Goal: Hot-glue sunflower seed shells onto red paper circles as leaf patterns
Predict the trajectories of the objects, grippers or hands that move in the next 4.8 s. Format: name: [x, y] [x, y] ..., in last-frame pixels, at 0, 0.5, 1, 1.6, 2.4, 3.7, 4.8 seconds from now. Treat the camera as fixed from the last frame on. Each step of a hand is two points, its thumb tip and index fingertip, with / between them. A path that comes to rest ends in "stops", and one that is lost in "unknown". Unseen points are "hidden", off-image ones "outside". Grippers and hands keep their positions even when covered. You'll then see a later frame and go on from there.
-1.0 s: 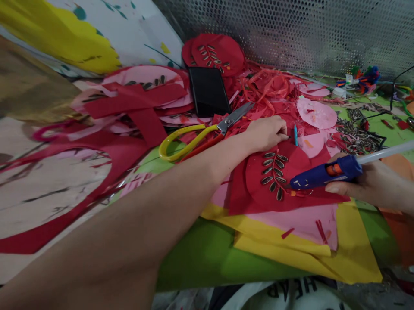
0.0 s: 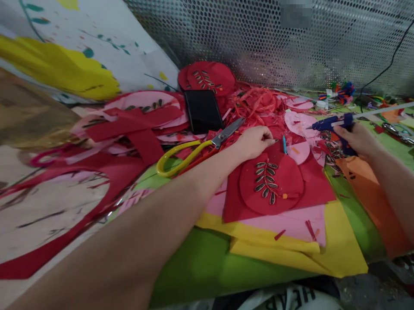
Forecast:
sunflower seed shell: [275, 140] [274, 133] [289, 140] [313, 160] hidden [275, 190] [275, 192]
left hand: [272, 142]/[270, 143] [271, 134]/[268, 135] [285, 143]/[281, 145] [313, 165]/[308, 167] [320, 244]/[324, 213] [317, 244]/[320, 215] [317, 246]/[319, 217]
right hand: [332, 125]/[333, 129] [328, 137]/[336, 138] [327, 145]/[326, 146] [318, 165]/[304, 163] [322, 155]/[307, 152] [289, 191]/[279, 196] [292, 195]/[278, 203]

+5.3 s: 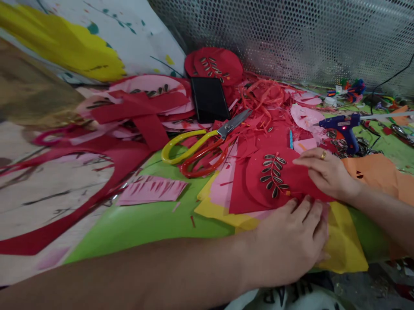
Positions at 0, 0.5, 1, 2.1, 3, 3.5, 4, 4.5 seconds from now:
red paper circle with seed-shell leaf pattern: [276, 176] [276, 176] [273, 172] [265, 145] [270, 147] [258, 145] [243, 133] [257, 139]
left hand: [329, 251]/[326, 220] [271, 154]/[265, 148] [266, 148]/[264, 144] [253, 122]/[248, 126] [257, 120]/[251, 126] [246, 117]/[244, 123] [223, 108]/[221, 114] [240, 113]/[238, 120]
right hand: [308, 167]/[291, 165] [303, 164]/[299, 150] [298, 164]/[296, 155] [304, 142]/[302, 143] [318, 133]/[313, 131] [275, 130]/[279, 126] [278, 132]/[284, 134] [271, 134]/[267, 123]

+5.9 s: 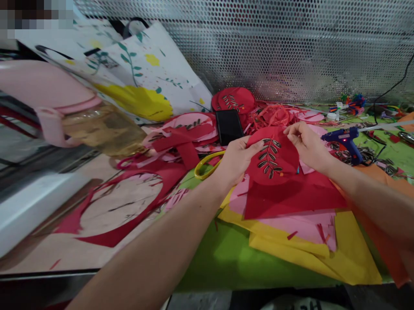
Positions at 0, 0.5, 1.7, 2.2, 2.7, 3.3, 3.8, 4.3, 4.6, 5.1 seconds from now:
left hand: [271, 143]/[270, 140] [266, 140]/[264, 140] [267, 140]/[265, 140] [264, 138]/[261, 138] [268, 141]/[267, 142] [267, 141]/[266, 142] [265, 140]/[264, 142] unknown
right hand: [290, 136]/[290, 138] [280, 149]/[282, 138] [288, 141]/[288, 144] [285, 140]/[287, 139] [288, 144]/[286, 145] [287, 132]/[294, 136] [282, 141]/[288, 142] [288, 146]/[287, 148] [284, 136]/[289, 128] [289, 129]/[299, 140]

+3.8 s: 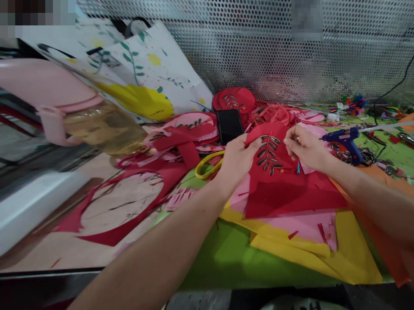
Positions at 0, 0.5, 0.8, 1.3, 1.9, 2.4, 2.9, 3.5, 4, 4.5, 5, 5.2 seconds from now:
red paper circle with seed-shell leaf pattern: [271, 153] [272, 154] [273, 154] [280, 158] [276, 156] [280, 160] [278, 156] [278, 158] [275, 154] [277, 158] [275, 156] [274, 155]
right hand: [283, 141]/[288, 142] [289, 146]/[288, 148] [284, 136]/[290, 128] [290, 129]/[300, 140] [287, 142]/[282, 132] [288, 139]/[289, 141] [291, 144]/[284, 136] [291, 140]/[287, 144] [292, 136]/[289, 139] [287, 140]/[284, 142] stops

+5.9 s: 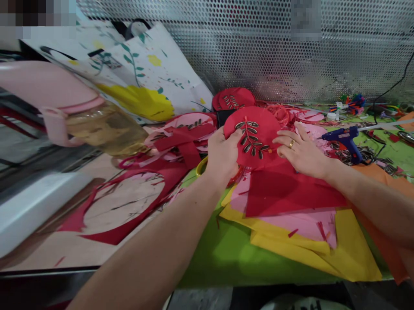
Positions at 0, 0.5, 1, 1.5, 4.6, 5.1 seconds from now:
red paper circle with seed-shell leaf pattern: [253, 138] [251, 136] [272, 151] [271, 155] hidden [263, 141]
left hand: [246, 130]/[244, 126] [243, 129]/[241, 125] [268, 140]/[267, 135] [269, 144]/[267, 138] unknown
right hand: [283, 151]/[276, 158] [283, 168]/[282, 173] [293, 128]/[292, 128] [296, 135]/[290, 138] [304, 122]/[304, 128] [289, 133]/[292, 128]

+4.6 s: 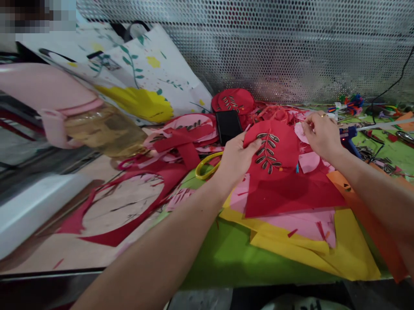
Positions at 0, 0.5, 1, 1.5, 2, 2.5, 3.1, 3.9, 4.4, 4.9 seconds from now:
red paper circle with seed-shell leaf pattern: hidden [262, 142] [268, 136] [268, 138] [272, 142] [274, 146] [265, 138] [269, 135] [271, 139] [267, 137]
right hand: [303, 122]/[303, 128] [288, 134]/[291, 129] [285, 132]/[290, 121] [281, 142]/[273, 139] [281, 144]/[277, 145] [282, 143]/[281, 146] [284, 142]/[283, 146] [283, 143]/[281, 146] [285, 147]/[281, 150] [287, 145]/[286, 148]

